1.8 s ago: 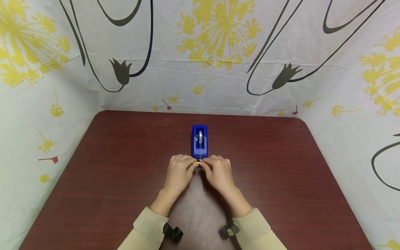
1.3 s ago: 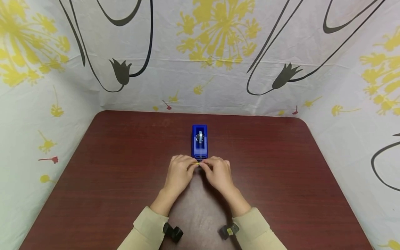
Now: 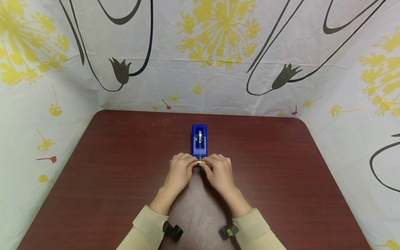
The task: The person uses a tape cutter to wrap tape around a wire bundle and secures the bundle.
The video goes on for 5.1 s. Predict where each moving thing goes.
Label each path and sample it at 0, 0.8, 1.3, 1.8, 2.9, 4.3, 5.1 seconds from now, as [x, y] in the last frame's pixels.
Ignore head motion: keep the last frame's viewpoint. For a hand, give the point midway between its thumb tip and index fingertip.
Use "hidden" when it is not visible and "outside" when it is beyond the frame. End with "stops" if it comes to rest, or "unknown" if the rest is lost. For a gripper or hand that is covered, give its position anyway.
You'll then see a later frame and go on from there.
left hand: [201, 161] [200, 161] [200, 161] [201, 153] [204, 152] [201, 151] [199, 164]

